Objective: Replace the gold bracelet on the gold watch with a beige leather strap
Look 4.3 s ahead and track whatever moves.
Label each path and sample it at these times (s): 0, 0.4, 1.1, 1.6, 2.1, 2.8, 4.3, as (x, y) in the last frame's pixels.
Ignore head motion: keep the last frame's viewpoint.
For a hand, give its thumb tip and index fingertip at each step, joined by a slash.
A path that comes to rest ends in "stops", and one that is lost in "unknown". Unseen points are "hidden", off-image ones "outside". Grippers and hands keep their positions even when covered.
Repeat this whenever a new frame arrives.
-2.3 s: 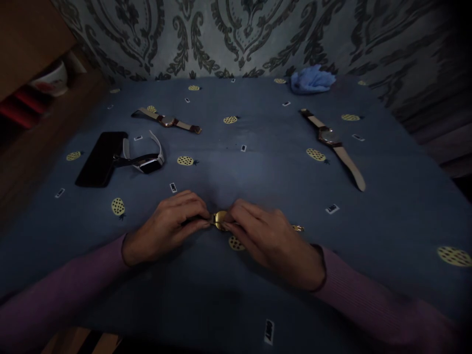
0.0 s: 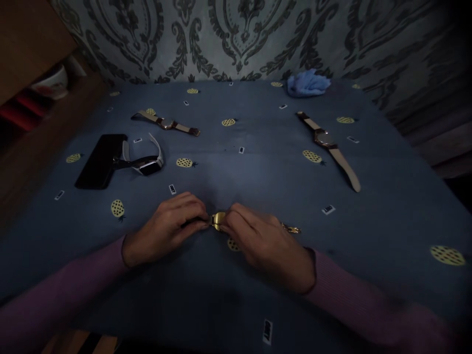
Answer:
thin metal pin tool: (221, 225) (220, 223) (221, 220) hidden hidden hidden (239, 200)
left hand: (207, 222)/(208, 224) (209, 220)/(209, 224) (213, 217)/(218, 218) (215, 212)/(216, 219) (213, 213)/(214, 220) (214, 219)/(212, 225) (212, 219)/(205, 217)
right hand: (225, 220)/(228, 238) (227, 219)/(229, 235) (228, 217)/(227, 231) (229, 214)/(228, 233) (229, 216)/(228, 235) (231, 221)/(227, 235) (231, 228)/(239, 225)

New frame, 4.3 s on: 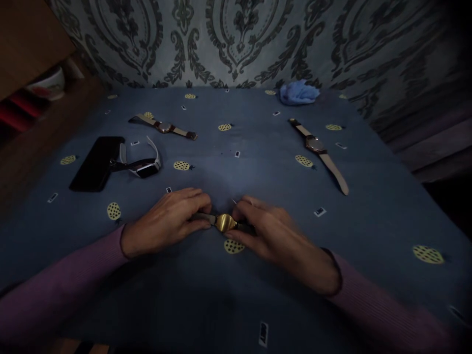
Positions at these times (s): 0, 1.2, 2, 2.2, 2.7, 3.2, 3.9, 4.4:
thin metal pin tool: (235, 203) (232, 217) (233, 218) (235, 219) (235, 220) (238, 220) stops
left hand: (209, 221)/(202, 219) (215, 223)/(217, 232) (214, 222)/(216, 231) (214, 223)/(216, 231) (214, 224)/(218, 232) (214, 223)/(217, 232) stops
right hand: (228, 230)/(235, 227) (224, 227)/(232, 238) (222, 226)/(232, 237) (222, 225)/(231, 236) (222, 226)/(232, 239) (224, 224)/(234, 240) (225, 221)/(234, 237) (222, 223)/(229, 237)

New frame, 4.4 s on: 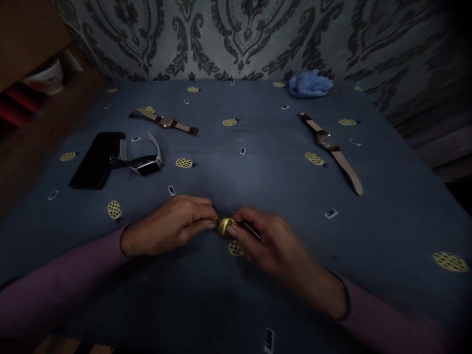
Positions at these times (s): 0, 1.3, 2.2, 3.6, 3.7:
thin metal pin tool: (246, 224) (245, 222) (247, 221) (238, 219) (238, 218)
right hand: (227, 225)/(234, 239) (225, 221)/(231, 235) (227, 220)/(229, 232) (211, 224)/(225, 231) (213, 222)/(225, 230)

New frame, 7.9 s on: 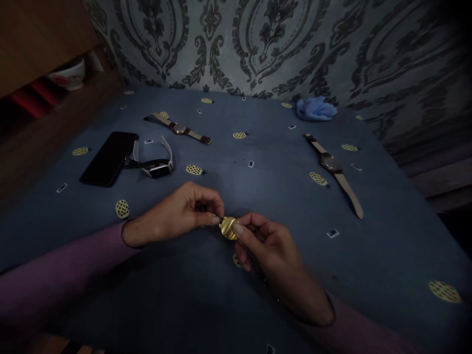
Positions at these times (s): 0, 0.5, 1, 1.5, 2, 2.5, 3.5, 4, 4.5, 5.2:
gold watch with gold bracelet: (229, 228) (229, 227) (229, 228) (229, 229) (225, 231) (225, 231) (222, 237) (224, 253) (235, 240) (226, 237)
left hand: (222, 220)/(220, 223) (224, 220)/(222, 220) (223, 220)/(223, 220) (224, 222)/(222, 227) (219, 226)/(218, 219) (221, 226)/(215, 224) (215, 228)/(211, 225) (225, 231)/(229, 224) (224, 223)/(216, 222) (226, 219)/(218, 224)
right hand: (231, 220)/(233, 233) (232, 219)/(234, 234) (232, 217)/(235, 232) (228, 220)/(233, 233) (220, 228)/(230, 235) (221, 226)/(230, 235) (217, 232)/(224, 238) (211, 234)/(216, 239) (228, 219)/(230, 226) (219, 235)/(217, 228)

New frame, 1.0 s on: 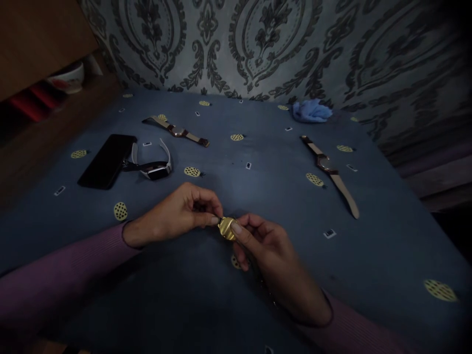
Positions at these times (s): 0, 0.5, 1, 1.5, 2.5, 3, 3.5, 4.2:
gold watch with gold bracelet: (227, 229) (227, 231) (223, 233) (223, 233) (220, 238) (222, 254) (233, 242) (224, 238)
left hand: (221, 221)/(221, 222) (222, 224)/(220, 229) (217, 228)/(216, 221) (219, 228)/(213, 226) (213, 230)/(209, 227) (223, 233)/(226, 226) (222, 224)/(214, 224) (224, 221)/(216, 226)
right hand: (229, 218)/(233, 234) (225, 221)/(231, 234) (218, 229)/(228, 237) (219, 228)/(228, 237) (215, 233)/(222, 240) (208, 235)/(214, 241) (225, 220)/(228, 227) (216, 237)/(215, 229)

